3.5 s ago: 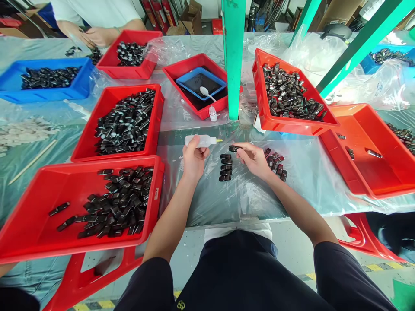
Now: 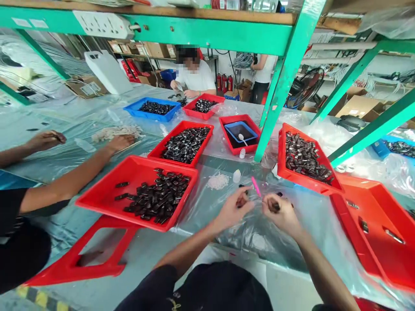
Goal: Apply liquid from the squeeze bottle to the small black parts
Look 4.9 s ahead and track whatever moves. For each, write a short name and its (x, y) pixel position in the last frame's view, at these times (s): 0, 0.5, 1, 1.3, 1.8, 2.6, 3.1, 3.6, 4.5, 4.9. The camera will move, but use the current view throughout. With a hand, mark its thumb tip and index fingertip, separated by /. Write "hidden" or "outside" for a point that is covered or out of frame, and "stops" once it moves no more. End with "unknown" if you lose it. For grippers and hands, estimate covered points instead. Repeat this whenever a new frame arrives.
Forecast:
pink-handled pick tool: (257, 188) (236, 179) (232, 178) (234, 179) (236, 180) stops
small black plastic part: (274, 206) (261, 190) (258, 187) (258, 187) stops
left hand: (252, 205)/(253, 193) (247, 178)/(248, 183) (240, 172)/(239, 175) (241, 174)/(240, 176) (244, 177)/(245, 177) (246, 178)/(246, 178) (245, 177)/(245, 178) (245, 178)/(242, 182) (242, 178)/(240, 182) (244, 179)/(244, 185)
right hand: (261, 206)/(268, 209) (255, 191)/(256, 189) (255, 187)/(252, 187) stops

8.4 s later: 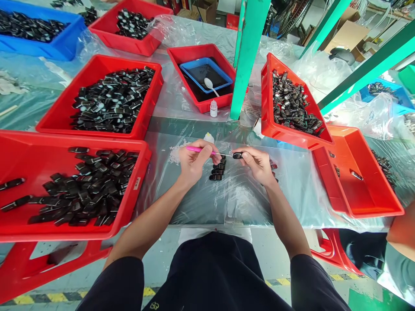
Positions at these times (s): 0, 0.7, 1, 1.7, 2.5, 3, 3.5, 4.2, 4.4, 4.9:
pink-handled pick tool: (203, 151) (205, 152) (206, 152) (211, 170) (203, 163) (206, 159) (211, 168) (207, 170) (209, 169) (215, 177)
left hand: (213, 146)/(216, 153) (215, 149)/(220, 153) (217, 149)/(223, 153) (221, 163)/(229, 164) (214, 158)/(221, 161) (217, 155)/(224, 159) (222, 163)/(230, 164) (219, 163)/(229, 165) (221, 163)/(230, 164) (225, 168)/(233, 168)
right hand: (243, 153)/(230, 156) (240, 153)/(230, 154) (241, 153)/(231, 154) (241, 153)/(233, 155) (247, 150)/(238, 151) (241, 153)/(233, 155) (242, 153)/(234, 155) stops

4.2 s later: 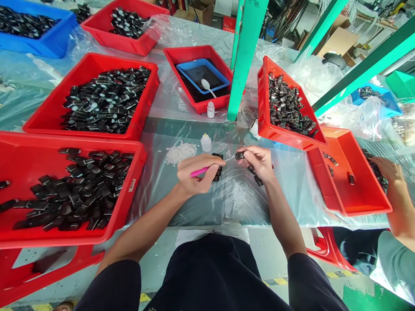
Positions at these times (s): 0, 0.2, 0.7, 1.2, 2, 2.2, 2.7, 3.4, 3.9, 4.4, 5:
pink-handled pick tool: (205, 170) (207, 169) (213, 177) (215, 187) (205, 167) (204, 166) (204, 165) (204, 162) (205, 162) (209, 170) (211, 176)
left hand: (217, 164)/(226, 166) (219, 164)/(228, 164) (223, 168)/(231, 169) (226, 176)/(232, 176) (219, 163)/(225, 168) (218, 161)/(224, 168) (218, 160)/(224, 167) (219, 158)/(224, 164) (219, 157)/(225, 162) (221, 165)/(232, 163) (221, 169)/(230, 168)

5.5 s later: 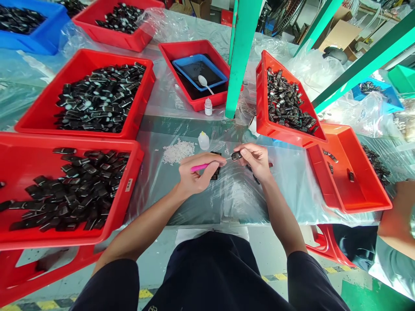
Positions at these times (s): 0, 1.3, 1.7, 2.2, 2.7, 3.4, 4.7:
pink-handled pick tool: (205, 167) (207, 160) (215, 162) (202, 161) (204, 166) (200, 164) (201, 162)
small black plastic part: (237, 155) (229, 157) (231, 153) (230, 158) stops
left hand: (217, 162)/(227, 163) (213, 154)/(223, 145) (224, 157)/(227, 155) (189, 147)/(210, 156) (212, 156)/(217, 167) (208, 154)/(214, 166) (207, 148)/(214, 161)
right hand: (240, 149)/(234, 154) (229, 157)/(229, 155) (227, 157)/(228, 152) (222, 160)/(221, 158) (222, 161)/(220, 160) stops

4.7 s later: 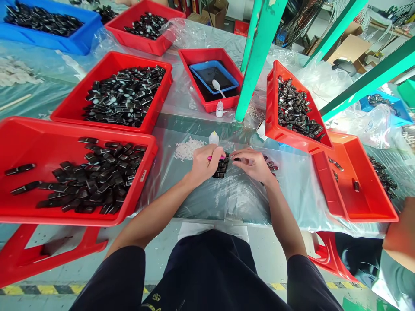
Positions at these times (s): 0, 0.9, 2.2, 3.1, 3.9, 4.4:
left hand: (220, 146)/(224, 159) (201, 150)/(217, 162) (199, 133)/(214, 155) stops
right hand: (232, 162)/(230, 161) (231, 163)/(226, 161) (237, 159)/(224, 153) stops

